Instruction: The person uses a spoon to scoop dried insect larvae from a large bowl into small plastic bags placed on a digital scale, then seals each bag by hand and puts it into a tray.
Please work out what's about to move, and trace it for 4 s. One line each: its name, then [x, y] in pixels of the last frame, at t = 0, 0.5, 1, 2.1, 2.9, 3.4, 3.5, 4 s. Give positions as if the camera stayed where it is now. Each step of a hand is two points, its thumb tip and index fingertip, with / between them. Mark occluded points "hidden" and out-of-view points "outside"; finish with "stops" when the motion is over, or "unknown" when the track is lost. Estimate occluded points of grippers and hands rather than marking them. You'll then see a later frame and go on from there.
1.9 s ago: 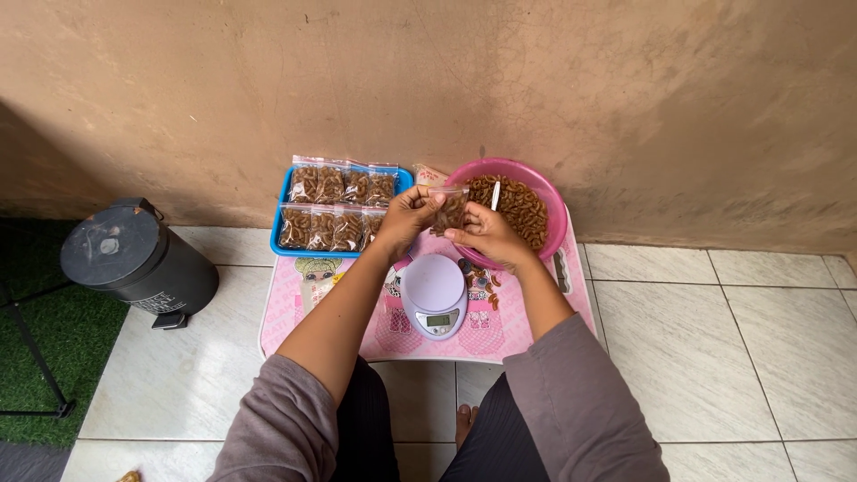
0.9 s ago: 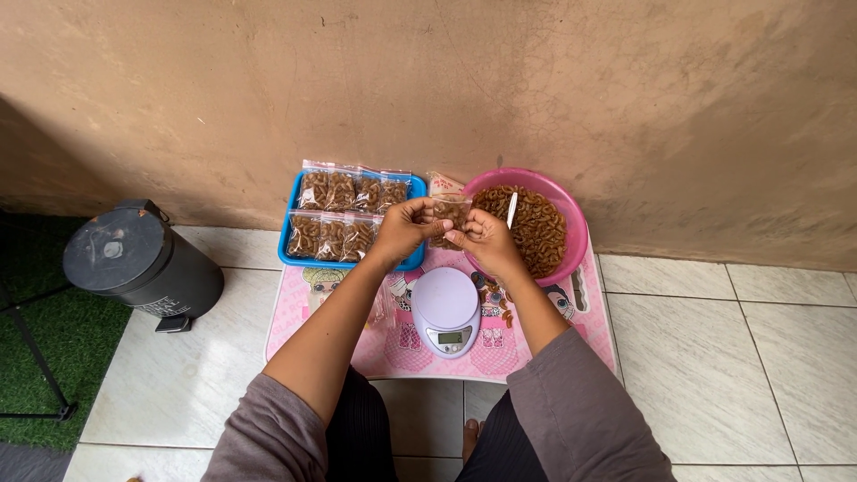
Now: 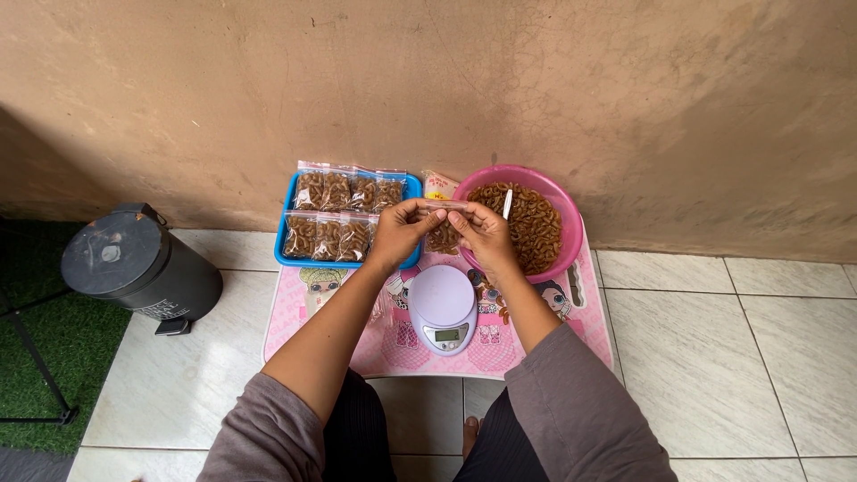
small zip bag filled with dried larvae: [443, 228] [445, 228] [448, 229] [451, 231] [457, 228] [454, 227] [451, 228] [406, 210]
left hand: [449, 211]/[444, 202] [448, 209]/[444, 204] [446, 210]/[445, 205] [450, 211]/[452, 209] [442, 200]/[451, 201] [439, 198]/[447, 201] [436, 198]/[444, 201] [410, 206]/[409, 208]
right hand: [449, 214]/[449, 207] [450, 210]/[449, 203] [449, 209]/[448, 205] [449, 211]/[450, 208] [468, 204]/[463, 204] [471, 202]/[462, 198] [465, 201]/[458, 195] [421, 220]/[422, 214]

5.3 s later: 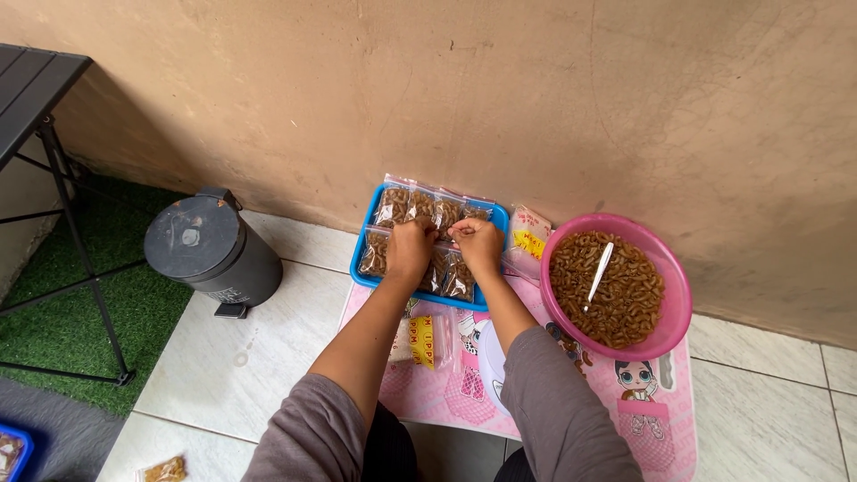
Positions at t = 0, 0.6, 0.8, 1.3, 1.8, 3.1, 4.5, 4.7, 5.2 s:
small zip bag filled with dried larvae: [458, 270] [456, 238] stops
small clear zip bag: hidden hidden hidden [437, 271] [436, 269] [526, 239] [523, 244] stops
left hand: [434, 236]/[432, 232] [436, 247]/[434, 243] [430, 279]/[424, 263] [421, 307]/[418, 260] [419, 302]/[416, 259] [521, 233]/[520, 233] [530, 255]/[537, 227] stops
right hand: [450, 231]/[452, 225] [484, 254]/[477, 244] [467, 278]/[460, 267] [448, 275]/[444, 269] [445, 270]/[443, 265] [532, 234]/[535, 228] [532, 237]/[540, 241] [531, 241]/[539, 242] [536, 245]/[537, 243]

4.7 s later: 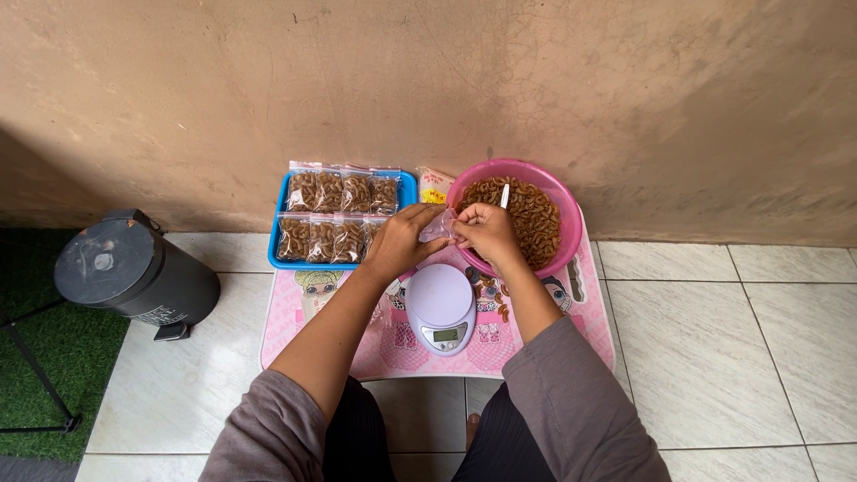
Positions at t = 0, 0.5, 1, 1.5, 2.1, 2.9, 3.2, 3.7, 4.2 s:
metal spoon: [505, 198] [505, 198] [504, 217] [535, 215] [529, 222] [516, 216] [504, 216] stops
right hand: [447, 223]/[455, 223] [450, 226]/[454, 224] [497, 222]/[506, 221] [530, 217]/[527, 214] [528, 221]/[525, 217] [533, 203]/[532, 201] [523, 203]/[522, 200] stops

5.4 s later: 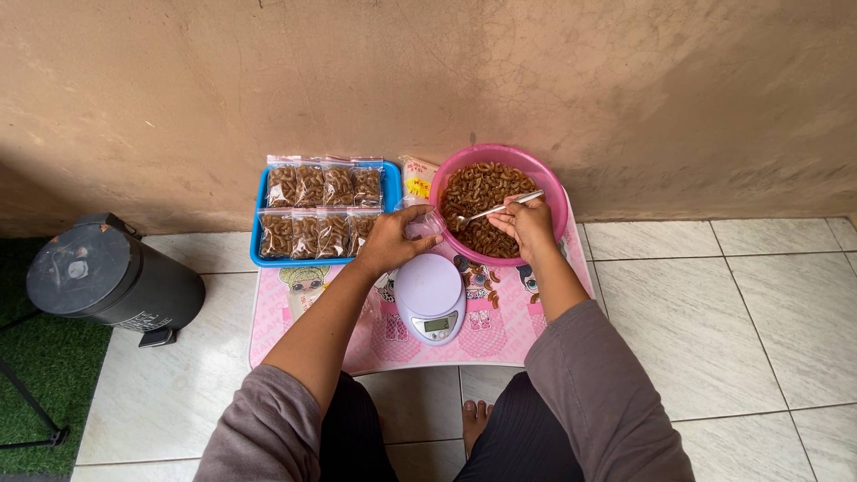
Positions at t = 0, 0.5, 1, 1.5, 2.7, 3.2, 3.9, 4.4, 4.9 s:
metal spoon: [493, 210] [498, 199] [489, 200] [489, 198] [494, 208] [500, 199] [489, 199] [492, 199] [495, 193]
right hand: [507, 200]/[506, 197] [518, 186]/[517, 185] [507, 188]/[507, 185] [506, 186]/[506, 183] [506, 199]/[505, 195] [517, 187]/[516, 185] [507, 186]/[507, 183] [506, 186]/[505, 183] [514, 183]/[515, 179]

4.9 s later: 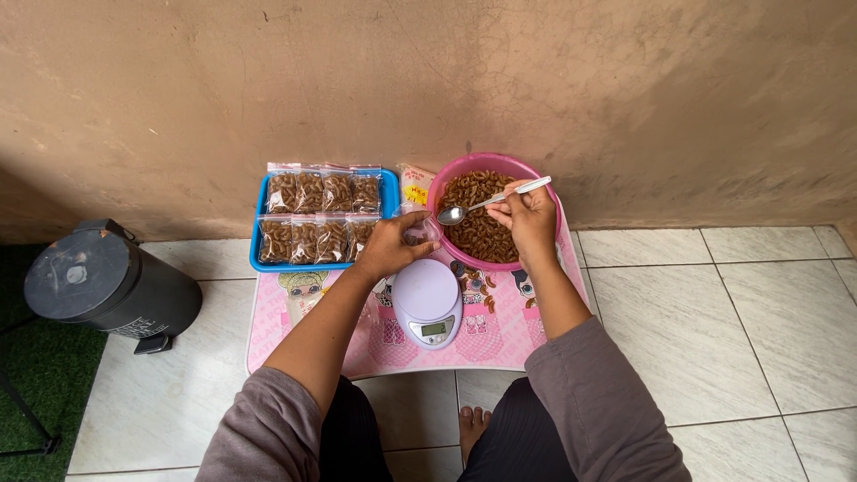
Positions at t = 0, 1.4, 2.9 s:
right hand: [510, 190]/[510, 186] [513, 192]/[513, 190] [500, 207]/[499, 204]

